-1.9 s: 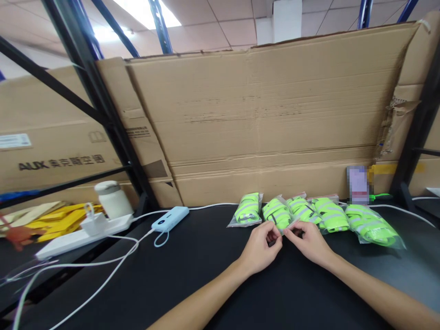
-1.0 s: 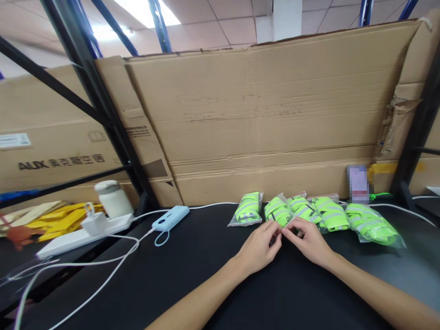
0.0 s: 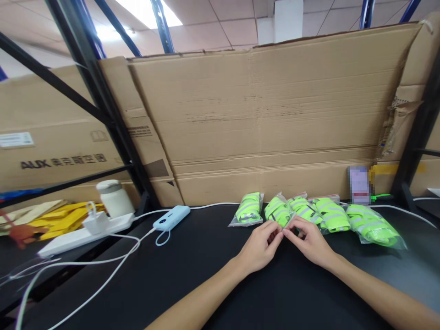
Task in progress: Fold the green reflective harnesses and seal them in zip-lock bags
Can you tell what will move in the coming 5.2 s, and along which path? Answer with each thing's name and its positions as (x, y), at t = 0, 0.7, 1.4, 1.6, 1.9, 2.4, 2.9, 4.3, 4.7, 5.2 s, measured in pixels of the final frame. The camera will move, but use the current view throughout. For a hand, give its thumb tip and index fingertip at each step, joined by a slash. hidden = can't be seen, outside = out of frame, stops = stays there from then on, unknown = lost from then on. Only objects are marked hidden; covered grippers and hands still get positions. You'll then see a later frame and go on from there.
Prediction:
green reflective harness: (277, 211) (277, 211) (276, 215) (276, 215) (279, 216) (275, 219) (279, 224) (285, 225) (286, 226) (280, 248)
clear zip-lock bag: (277, 212) (277, 212) (278, 218) (278, 219) (282, 217) (277, 220) (277, 226) (289, 224) (291, 224) (325, 178)
left hand: (283, 233)/(280, 241) (283, 233)/(279, 242) (287, 238)/(282, 246) (288, 239)/(283, 247) (273, 222)/(269, 231) (280, 234)/(272, 208) (266, 222)/(271, 208) (271, 217)/(270, 218) (280, 242)/(273, 225) (272, 252)/(261, 250)
right hand: (284, 230)/(286, 236) (285, 229)/(288, 239) (290, 232)/(289, 242) (291, 234)/(294, 243) (302, 230)/(309, 238) (291, 237)/(292, 244) (298, 209)/(293, 203) (305, 220)/(311, 220) (304, 210)/(312, 214) (343, 182)/(345, 189)

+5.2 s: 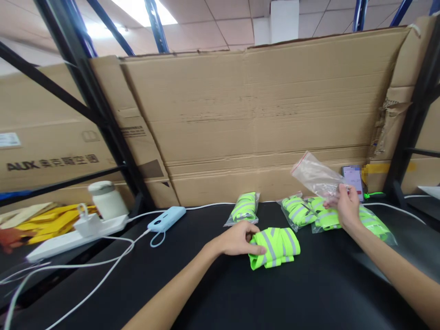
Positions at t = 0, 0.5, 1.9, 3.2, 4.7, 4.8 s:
green reflective harness: (275, 247) (282, 262) stops
clear zip-lock bag: (319, 178) (282, 212) (269, 222) stops
green reflective harness with black buckle: (244, 208) (244, 208) (244, 208) (244, 207) (259, 203) (261, 205)
clear zip-lock bag: (243, 210) (243, 210) (243, 210) (244, 207) (255, 205) (258, 207)
left hand: (267, 252)/(257, 250) (272, 229)/(263, 205) (273, 235)/(284, 216) (250, 217)/(245, 202) (239, 196)/(254, 196) (241, 197)/(257, 197)
right hand: (337, 181)/(339, 188) (300, 201)/(301, 206) (283, 230)/(278, 211) (282, 237)/(278, 235) (282, 232)/(277, 218) (282, 233)/(276, 218)

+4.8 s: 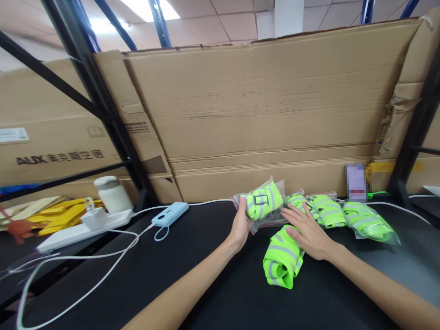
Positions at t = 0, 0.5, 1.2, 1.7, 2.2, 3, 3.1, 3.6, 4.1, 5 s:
green reflective harness with black buckle: (263, 202) (262, 203) (286, 201) (278, 201) (269, 205) (278, 210) (278, 209) (277, 211) (276, 210) (282, 206)
clear zip-lock bag: (260, 204) (258, 205) (283, 202) (276, 201) (269, 206) (278, 212) (278, 211) (277, 214) (276, 212) (280, 208)
left hand: (243, 194)/(259, 194) (240, 196)/(257, 208) (264, 206)/(262, 206) (257, 201)/(257, 204) (263, 207)/(264, 212) (284, 230)/(275, 236) (284, 230)/(275, 235) (269, 221)/(271, 230) (278, 228)/(276, 205) (267, 217)/(270, 204)
right hand: (284, 230)/(278, 215) (284, 229)/(284, 210) (301, 204)/(300, 195) (293, 212)/(291, 201) (293, 215)/(288, 212) (284, 226)/(287, 233) (285, 226)/(288, 234) (289, 225)/(291, 233) (287, 224)/(288, 231) (296, 210)/(293, 202)

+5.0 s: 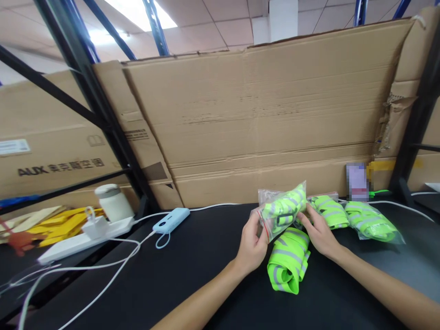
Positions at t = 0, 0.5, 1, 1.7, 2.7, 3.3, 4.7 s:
green reflective harness with black buckle: (284, 209) (278, 210) (252, 209) (228, 207) (220, 214) stops
clear zip-lock bag: (282, 211) (285, 207) (305, 194) (289, 212) (269, 208) (268, 209) hidden
green reflective harness: (301, 205) (301, 205) (301, 205) (301, 205) (301, 205) (298, 206) (271, 211)
clear zip-lock bag: (301, 204) (301, 204) (301, 204) (301, 204) (301, 204) (298, 206) (267, 208)
right hand: (299, 212)/(296, 204) (303, 208)/(306, 214) (320, 194)/(324, 199) (308, 202)/(308, 206) (303, 218)/(297, 212) (304, 213)/(299, 203) (295, 212)/(289, 201)

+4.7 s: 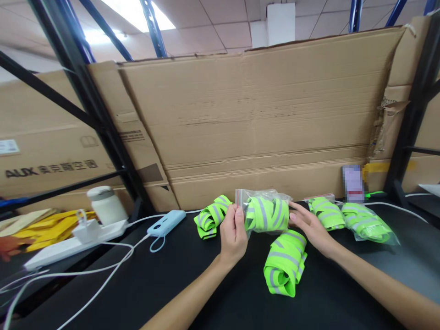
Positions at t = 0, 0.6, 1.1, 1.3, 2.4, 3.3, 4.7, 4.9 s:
green reflective harness: (267, 214) (266, 218) (276, 220) (278, 218) (275, 219) (277, 218) (275, 226) (267, 247)
clear zip-lock bag: (263, 211) (267, 218) (276, 221) (278, 219) (277, 221) (278, 221) (273, 227) (272, 237)
left hand: (240, 210)/(244, 222) (257, 216)/(257, 227) (273, 231)/(270, 241) (274, 235)/(273, 244) (282, 237)/(277, 249) (272, 229)/(268, 227) (240, 207)/(258, 210) (247, 205)/(260, 216)
right hand: (291, 214)/(286, 203) (286, 225)/(287, 229) (281, 235)/(286, 238) (283, 233)/(287, 237) (286, 233)/(290, 245) (289, 232)/(296, 241) (296, 210)/(291, 206) (292, 217)/(291, 214)

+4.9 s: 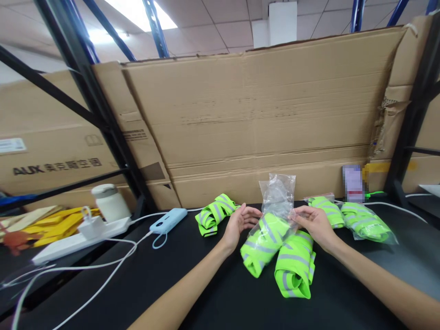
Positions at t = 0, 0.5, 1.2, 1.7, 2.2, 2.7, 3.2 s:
green reflective harness: (265, 244) (267, 241) (258, 230) (257, 230) (256, 232) (252, 230) (233, 225)
clear zip-lock bag: (271, 235) (288, 210) (295, 208) (300, 207) (298, 207) (289, 205) (289, 206)
left hand: (247, 203)/(260, 215) (273, 242)/(269, 217) (264, 228)/(256, 217) (261, 228)/(263, 206) (268, 239)/(262, 210) (257, 231)/(256, 208) (238, 225)/(236, 208)
right hand: (291, 216)/(291, 213) (306, 199)/(306, 197) unknown

